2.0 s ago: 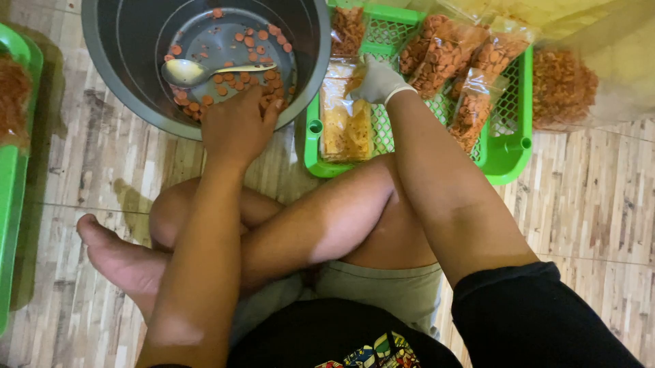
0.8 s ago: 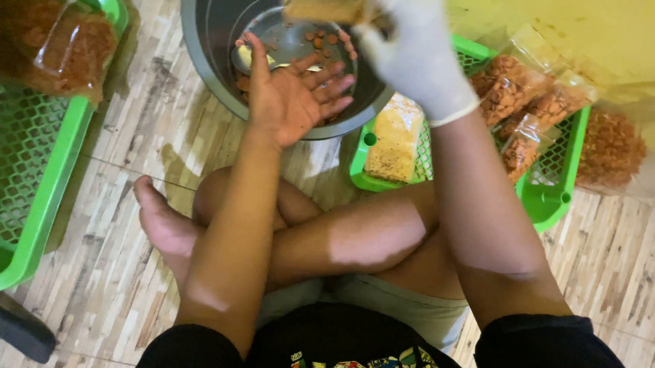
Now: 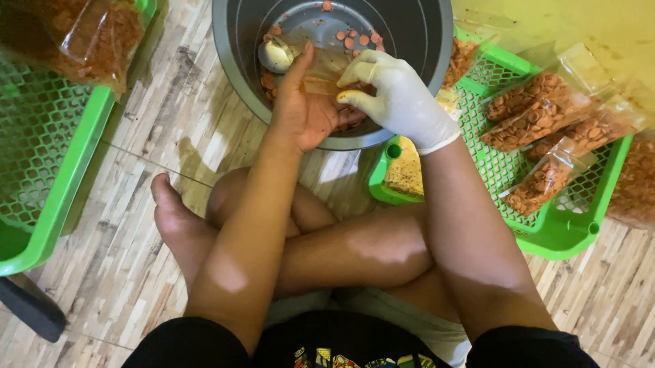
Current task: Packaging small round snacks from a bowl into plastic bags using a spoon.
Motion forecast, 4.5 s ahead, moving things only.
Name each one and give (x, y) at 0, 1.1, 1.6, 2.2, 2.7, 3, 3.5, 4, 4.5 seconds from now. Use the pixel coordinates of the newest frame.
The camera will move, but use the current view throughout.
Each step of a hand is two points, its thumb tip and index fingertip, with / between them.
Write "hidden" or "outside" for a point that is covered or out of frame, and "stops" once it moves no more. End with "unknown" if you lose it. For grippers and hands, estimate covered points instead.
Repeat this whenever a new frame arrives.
small clear plastic bag: (319, 70) (316, 68) (308, 42) (273, 30) (266, 16) (265, 19) stops
metal spoon: (278, 57) (278, 57) (278, 57) (334, 60) (342, 36) (346, 23) (354, 1) (330, 64) (355, 7)
left hand: (309, 46)/(355, 57) (327, 66)/(338, 59) (280, 40)/(326, 27) (256, 22)/(274, 14) (247, 16)/(288, 17) (243, 16)/(291, 19) (244, 14)/(294, 19) (243, 14)/(280, 8) (243, 12)/(292, 17)
right hand: (338, 96)/(342, 89) (353, 64)/(351, 71) (359, 59)/(351, 62) (336, 62)/(336, 57) (335, 79)/(329, 80) (326, 84)/(329, 79) (379, 24)/(368, 19) (360, 67)/(335, 75) (394, 17)/(381, 16)

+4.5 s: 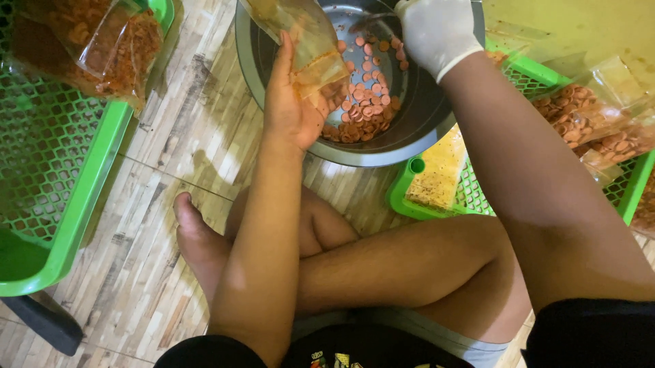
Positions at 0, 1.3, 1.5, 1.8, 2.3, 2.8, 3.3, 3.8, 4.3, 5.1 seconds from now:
small clear plastic bag: (302, 43) (301, 40) (306, 42) (321, 49) (341, 64) (339, 70) (338, 70) (335, 68) (327, 66) (327, 58)
metal spoon: (381, 16) (405, 92) (432, 86) (437, 102) (409, 88) (476, 65) (408, 32) (390, 109) (408, 100) (451, 80)
left hand: (282, 35)/(327, 36) (289, 40)/(316, 22) (297, 42)/(326, 25) (320, 52)/(336, 38) (333, 55)/(366, 56) (318, 52)/(365, 52) (316, 53)/(362, 53) (317, 50)/(362, 52) (307, 48)/(355, 50) (311, 44)/(352, 42)
right hand: (423, 28)/(409, 26) (422, 94)/(421, 93) (467, 85)/(459, 88) (486, 93)/(473, 101) (449, 70)/(442, 87) (517, 53)/(510, 62) (411, 58)/(425, 31) (412, 100)/(410, 103) (378, 114)/(377, 117) (482, 83)/(479, 82)

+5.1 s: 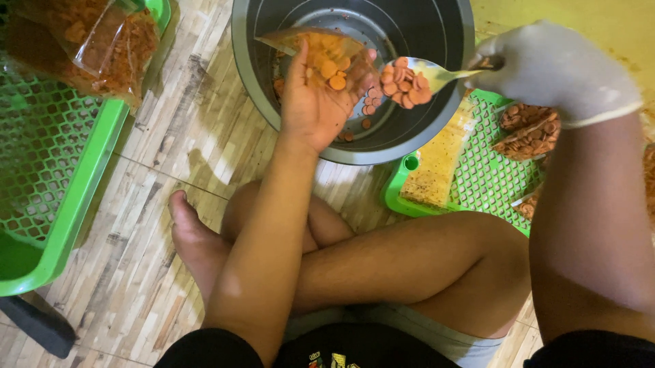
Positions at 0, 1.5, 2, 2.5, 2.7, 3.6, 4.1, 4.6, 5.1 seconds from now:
small clear plastic bag: (321, 56) (329, 67) (328, 66) (324, 64) (322, 61) (322, 63) (324, 61) stops
metal spoon: (442, 77) (408, 53) (385, 106) hidden hidden (373, 95) (377, 109) (422, 90) (395, 78)
right hand: (472, 79)/(470, 79) (408, 47)/(436, 52) (407, 92)/(401, 96) (393, 83)/(382, 80) (387, 87)/(383, 90) (408, 87)/(396, 93) (394, 100)/(381, 100) (443, 86)/(440, 86) (429, 68)/(435, 81)

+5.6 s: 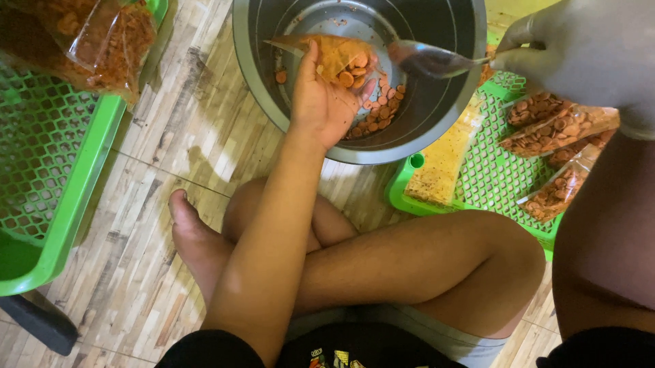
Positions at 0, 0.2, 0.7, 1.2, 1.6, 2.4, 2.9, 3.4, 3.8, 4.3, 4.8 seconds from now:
metal spoon: (463, 63) (450, 52) (407, 78) (372, 102) (399, 99) (411, 78) (462, 66) (410, 58) (386, 103) (376, 74) (374, 110)
left hand: (314, 43)/(352, 40) (313, 43)/(354, 43) (314, 43)/(357, 45) (312, 43)/(356, 45) (309, 41)/(360, 49) (320, 42)/(361, 48) (311, 41)/(354, 43) (310, 43)/(357, 46) (302, 41)/(352, 39) stops
right hand: (494, 56)/(498, 69) (493, 47)/(490, 52) (432, 59)/(431, 69) (384, 103)/(391, 110) (412, 99)/(410, 93) (451, 68)/(448, 87) (492, 58)/(490, 70) (411, 51)/(431, 59) (413, 99)/(404, 98) (390, 94)/(388, 85) (408, 103)/(389, 110)

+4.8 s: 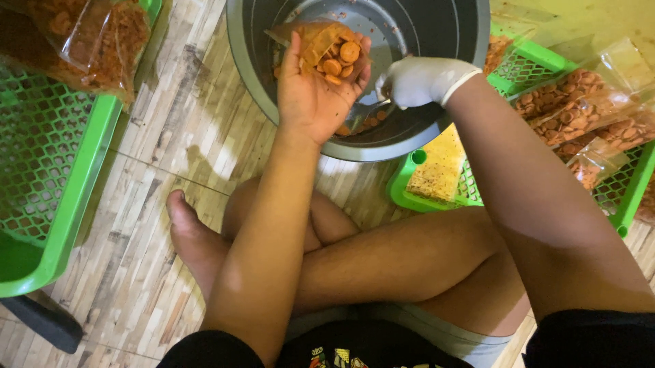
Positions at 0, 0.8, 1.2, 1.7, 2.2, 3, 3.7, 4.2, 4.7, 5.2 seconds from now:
metal spoon: (375, 105) (441, 81) (430, 66) (449, 16) (401, 45) (387, 47) (376, 109) (384, 86) (395, 58) (452, 86)
right hand: (410, 97)/(390, 105) (478, 73)/(471, 80) (474, 57)/(469, 77) (494, 20)/(491, 25) (411, 46)/(423, 38) (411, 65)/(398, 46) (402, 99)/(403, 109) (364, 100)/(366, 108) (408, 63)/(406, 62) (492, 85)/(485, 90)

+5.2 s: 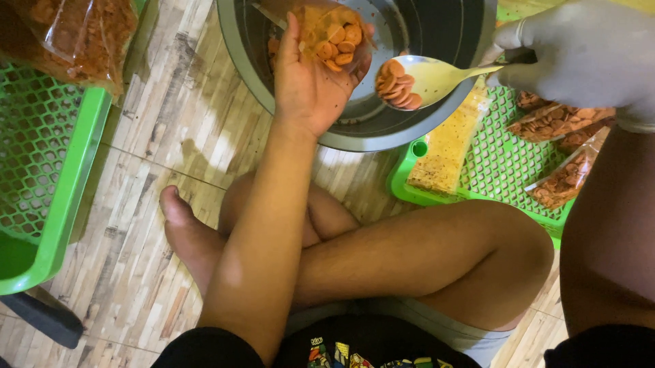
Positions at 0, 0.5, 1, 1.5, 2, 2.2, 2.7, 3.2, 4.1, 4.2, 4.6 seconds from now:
small clear plastic bag: (325, 35) (324, 33) (321, 35) (320, 36) (317, 33) (317, 33) (315, 30) (317, 28) (321, 29) (319, 26) (309, 24)
metal spoon: (454, 76) (431, 56) (450, 33) (408, 51) (384, 76) (384, 38) (380, 58) (376, 80) (461, 39) (478, 19) (381, 30)
left hand: (290, 15)/(344, 13) (298, 16)/(342, 13) (288, 20)/(341, 16) (291, 21)/(342, 18) (287, 18)/(338, 17) (287, 19)/(338, 19) (286, 17)/(338, 16) (285, 12)/(341, 13) (288, 11)/(340, 10) (284, 9)/(337, 8) outside
right hand: (497, 75)/(490, 80) (468, 50)/(458, 71) (484, 33)/(475, 34) (428, 39)/(430, 38) (412, 73)/(399, 77) (419, 51)/(401, 37) (370, 104)/(378, 112) (392, 80)/(387, 76) (509, 45)/(503, 54) (520, 43)/(519, 48) (408, 41)/(402, 39)

